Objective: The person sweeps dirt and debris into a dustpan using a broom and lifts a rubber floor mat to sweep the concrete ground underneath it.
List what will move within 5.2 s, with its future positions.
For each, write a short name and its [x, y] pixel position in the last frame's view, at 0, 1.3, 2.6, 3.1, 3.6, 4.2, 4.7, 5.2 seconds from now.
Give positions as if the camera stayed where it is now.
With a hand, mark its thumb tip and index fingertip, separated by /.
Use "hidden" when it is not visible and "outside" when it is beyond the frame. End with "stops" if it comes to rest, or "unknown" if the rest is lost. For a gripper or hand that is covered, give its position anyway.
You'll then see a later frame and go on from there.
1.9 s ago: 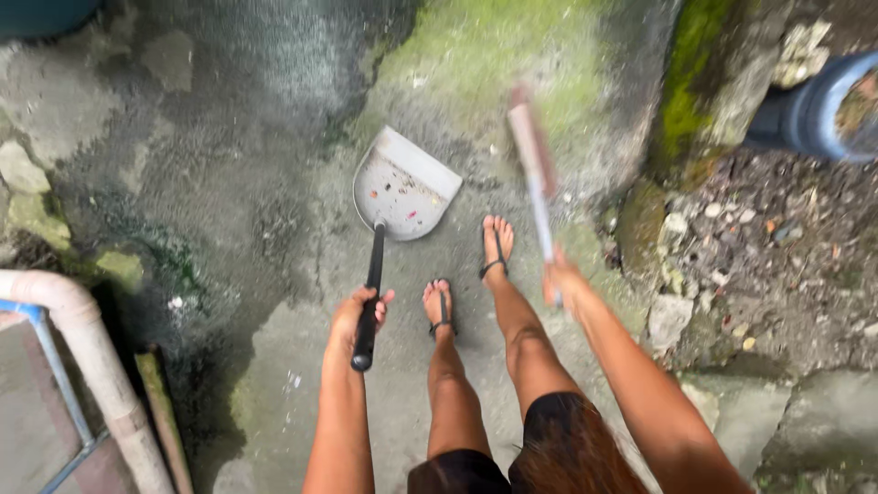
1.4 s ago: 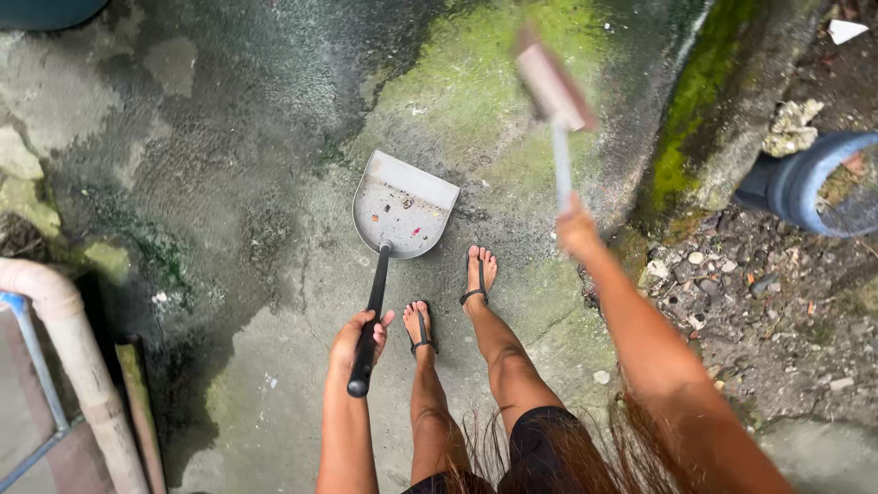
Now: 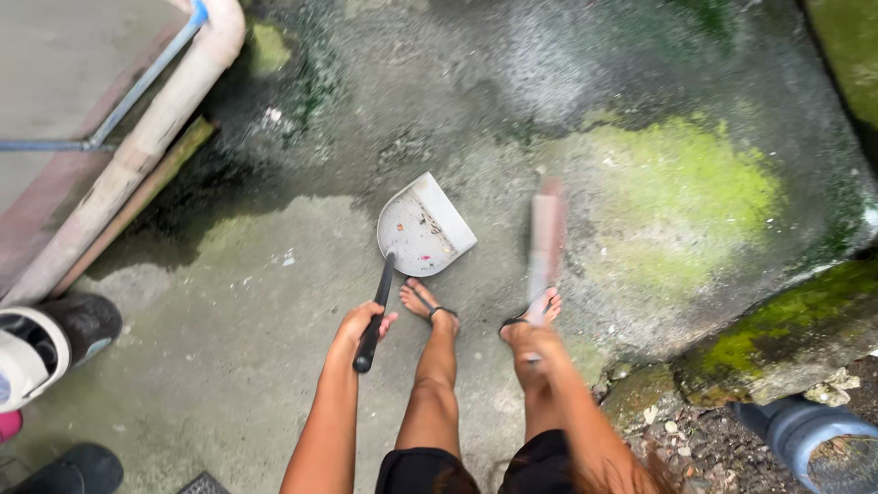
gray dustpan with long black handle: [420, 231] [295, 179] outside outside outside outside outside outside
pink broom with white handle: [540, 274] [367, 101] outside outside outside outside outside outside
left hand: [380, 309]/[383, 308] [257, 291]/[266, 291] outside outside outside outside outside outside
right hand: [537, 324]/[542, 308] [421, 209]/[425, 188] outside outside outside outside outside outside

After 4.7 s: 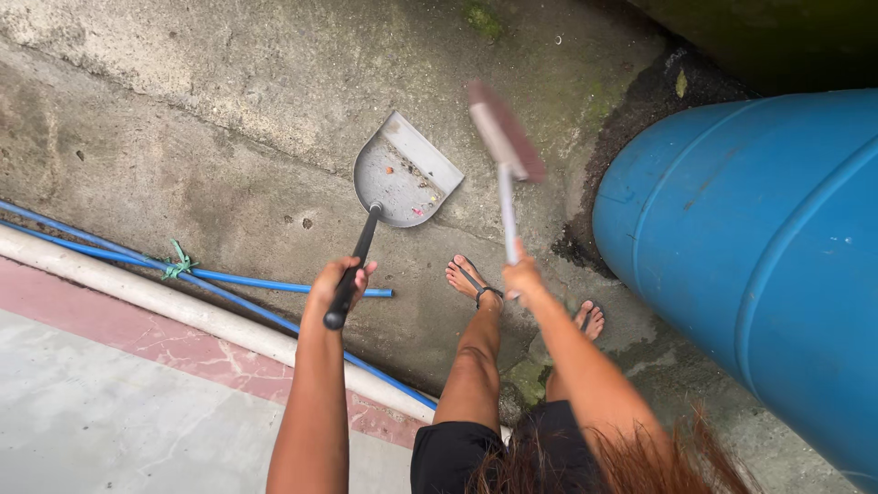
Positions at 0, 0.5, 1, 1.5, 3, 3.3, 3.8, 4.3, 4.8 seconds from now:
gray dustpan with long black handle: [403, 176] [397, 134] [383, 95] [313, 59] outside outside outside outside outside
pink broom with white handle: [505, 176] [626, 97] [495, 107] [381, 73] outside outside outside outside outside
left hand: [355, 260]/[360, 263] [335, 231]/[338, 233] [338, 175]/[347, 178] [288, 124]/[295, 127] outside outside outside outside outside
right hand: [509, 266]/[521, 239] [583, 190]/[596, 173] [556, 201]/[560, 179] [429, 154]/[432, 136] [284, 11]/outside [324, 9]/outside outside outside outside

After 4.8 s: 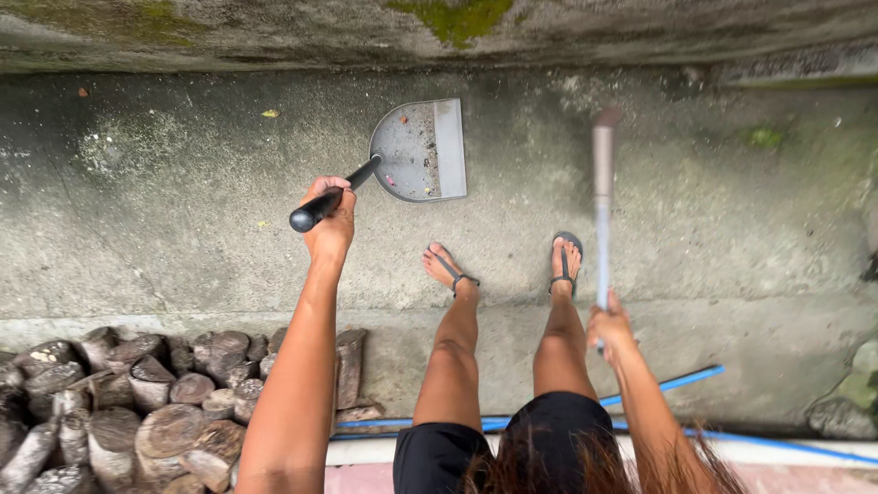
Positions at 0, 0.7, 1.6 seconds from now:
gray dustpan with long black handle: [414, 152] [444, 191] [340, 247]
pink broom with white handle: [602, 206] [575, 296] [521, 298]
left hand: [351, 191]/[347, 187] [357, 239]/[354, 233] [277, 295]/[273, 292]
right hand: [588, 309]/[592, 289] [548, 378]/[549, 371] [485, 351]/[494, 333]

